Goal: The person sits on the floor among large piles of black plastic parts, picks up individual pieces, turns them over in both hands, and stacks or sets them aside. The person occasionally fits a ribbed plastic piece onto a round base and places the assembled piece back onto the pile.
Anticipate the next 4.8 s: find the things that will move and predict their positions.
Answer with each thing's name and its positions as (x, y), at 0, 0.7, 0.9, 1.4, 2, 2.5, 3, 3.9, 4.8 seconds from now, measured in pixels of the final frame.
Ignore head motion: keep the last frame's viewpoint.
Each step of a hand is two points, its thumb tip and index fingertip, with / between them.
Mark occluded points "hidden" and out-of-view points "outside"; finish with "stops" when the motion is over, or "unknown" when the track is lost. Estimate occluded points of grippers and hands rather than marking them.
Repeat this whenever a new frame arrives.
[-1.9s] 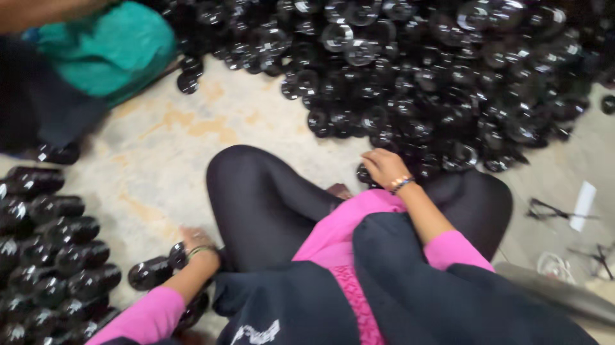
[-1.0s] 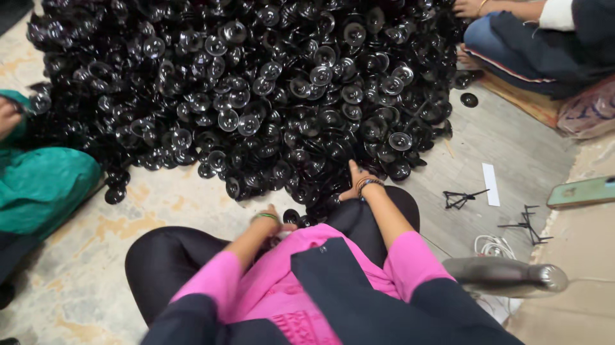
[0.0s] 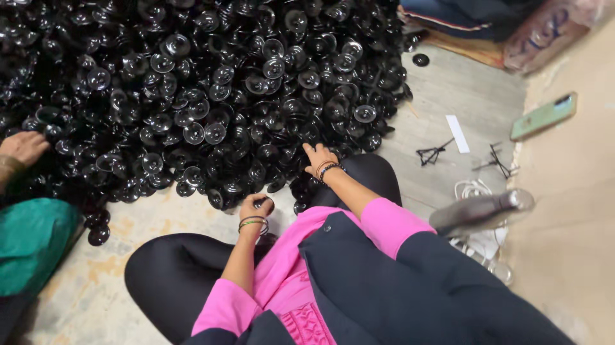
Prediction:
stack of black plastic discs: (259, 203) (255, 208) (262, 212) (237, 216) (255, 212) (263, 214) (229, 213) (246, 208) (234, 192)
left hand: (271, 197)/(265, 192) (255, 209)/(254, 203) (255, 212)/(256, 206) (222, 199)/(233, 199) (239, 198)/(259, 194) (253, 198)/(252, 195) (228, 194)/(228, 201) (256, 203)/(251, 197) (235, 176)/(229, 178)
right hand: (304, 169)/(303, 141) (264, 203)/(263, 204) (270, 210)/(269, 209) (262, 168)/(268, 161) (263, 216)/(256, 207) (267, 207)/(265, 206) (260, 208)/(254, 203) (252, 201)/(253, 206) (283, 191)/(280, 178)

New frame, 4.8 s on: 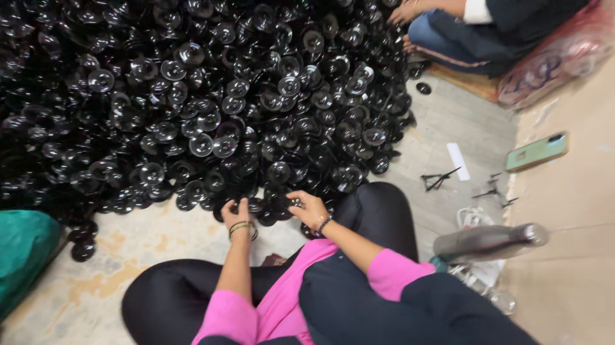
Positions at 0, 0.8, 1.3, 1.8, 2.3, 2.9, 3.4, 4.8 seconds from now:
stack of black plastic discs: (236, 208) (266, 230) (262, 227) (259, 224) (255, 222) (255, 233) hidden (268, 224)
left hand: (239, 191)/(232, 193) (272, 218)/(262, 212) (211, 212)/(224, 220) (233, 206)/(246, 216) (241, 202)/(258, 204) (228, 211)/(250, 203) (223, 209)/(240, 206) (258, 225)/(255, 225)
right hand: (289, 209)/(286, 196) (273, 228)/(270, 227) (253, 209)/(250, 199) (240, 188)/(235, 181) (264, 221)/(260, 207) (264, 230)/(261, 223) (284, 222)/(280, 217) (284, 213)/(279, 208)

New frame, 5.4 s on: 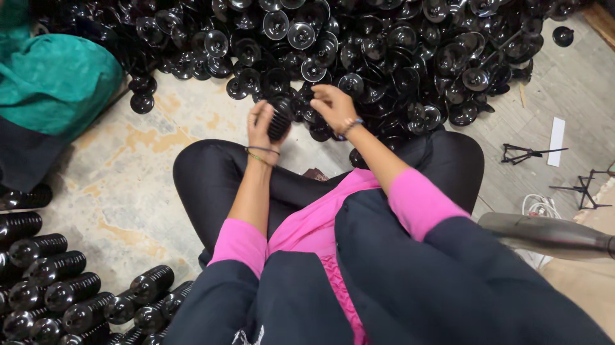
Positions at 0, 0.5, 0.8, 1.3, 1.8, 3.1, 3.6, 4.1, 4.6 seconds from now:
stack of black plastic discs: (278, 117) (293, 127) (306, 129) (311, 126) (310, 126) (260, 108) (299, 113) (295, 128) (308, 157)
round black plastic disc: (309, 94) (327, 114) (318, 129) hidden hidden hidden hidden hidden hidden
left hand: (272, 110)/(267, 106) (298, 114)/(290, 113) (310, 124)/(298, 117) (293, 111)/(301, 113) (293, 110)/(302, 113) (239, 99)/(250, 97) (282, 104)/(288, 104) (293, 115)/(289, 106) (311, 176)/(307, 132)
right hand: (313, 107)/(310, 96) (329, 111)/(327, 103) (325, 125)/(322, 119) (325, 118)/(324, 110) (321, 124)/(324, 110) (304, 113)/(300, 105) (324, 104)/(322, 84) (316, 126)/(312, 116) (314, 144)/(307, 134)

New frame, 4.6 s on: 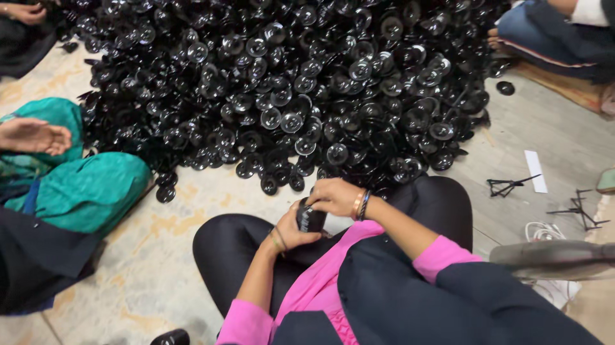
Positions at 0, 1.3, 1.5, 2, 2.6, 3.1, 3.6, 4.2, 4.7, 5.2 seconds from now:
stack of black plastic discs: (310, 217) hidden hidden hidden (156, 301) stops
stack of black plastic discs: hidden hidden hidden hidden (311, 193) (330, 199) (330, 196) hidden hidden (308, 205)
right hand: (315, 206)/(308, 199) (347, 210)/(345, 207) (343, 202)/(340, 199) (351, 169)/(348, 168) (346, 185)/(344, 182) (343, 191)/(337, 189) (343, 192)/(336, 190) (322, 211)/(319, 206) (328, 182)/(325, 180) (317, 202)/(312, 197)

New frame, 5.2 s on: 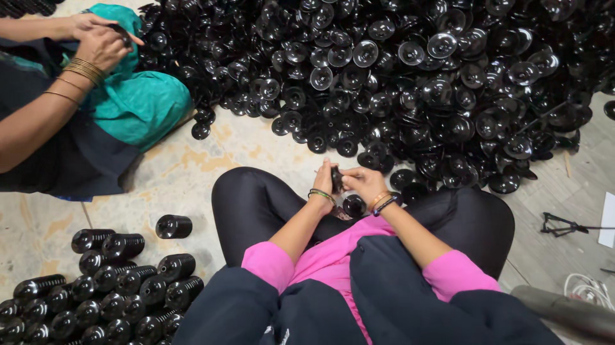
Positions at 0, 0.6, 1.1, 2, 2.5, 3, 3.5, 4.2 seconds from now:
stack of black plastic discs: (335, 179) (340, 183) (344, 185) (340, 167) (344, 168) (350, 174) (348, 175) (346, 201)
left hand: (325, 159)/(336, 164) (306, 149)/(318, 155) (344, 182)/(344, 166) (340, 164)/(337, 155) (343, 167)/(344, 157) (349, 174)/(350, 160) (352, 176)/(353, 158) (346, 197)/(349, 188)
right hand: (345, 179)/(342, 172) (362, 197)/(361, 194) (353, 195)/(351, 186) (357, 167)/(351, 162) (357, 169)/(352, 162) (361, 174)/(357, 169) (358, 176)/(355, 170) (355, 202)/(350, 195)

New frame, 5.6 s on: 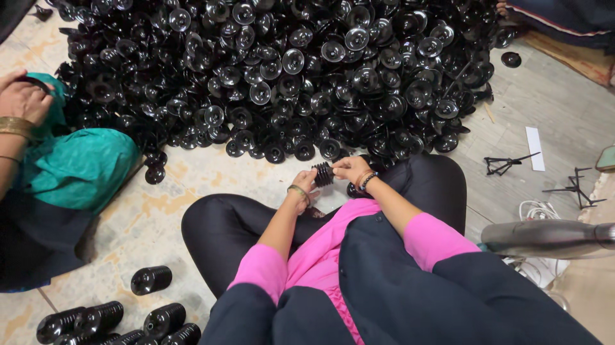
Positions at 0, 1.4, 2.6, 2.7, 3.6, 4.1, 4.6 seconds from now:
stack of black plastic discs: (322, 174) (302, 175) (292, 167) (290, 168) (314, 186) (308, 182) (301, 178)
left hand: (316, 166)/(316, 173) (304, 166)/(300, 159) (296, 164)/(289, 150) (290, 161)/(284, 151) (319, 184)/(319, 170) (319, 178)/(311, 170) (312, 172)/(301, 164)
right hand: (330, 170)/(327, 164) (322, 161)/(324, 153) (311, 146)/(307, 131) (314, 149)/(305, 132) (327, 173)/(322, 170) (328, 170)/(327, 161) (338, 157)/(335, 151)

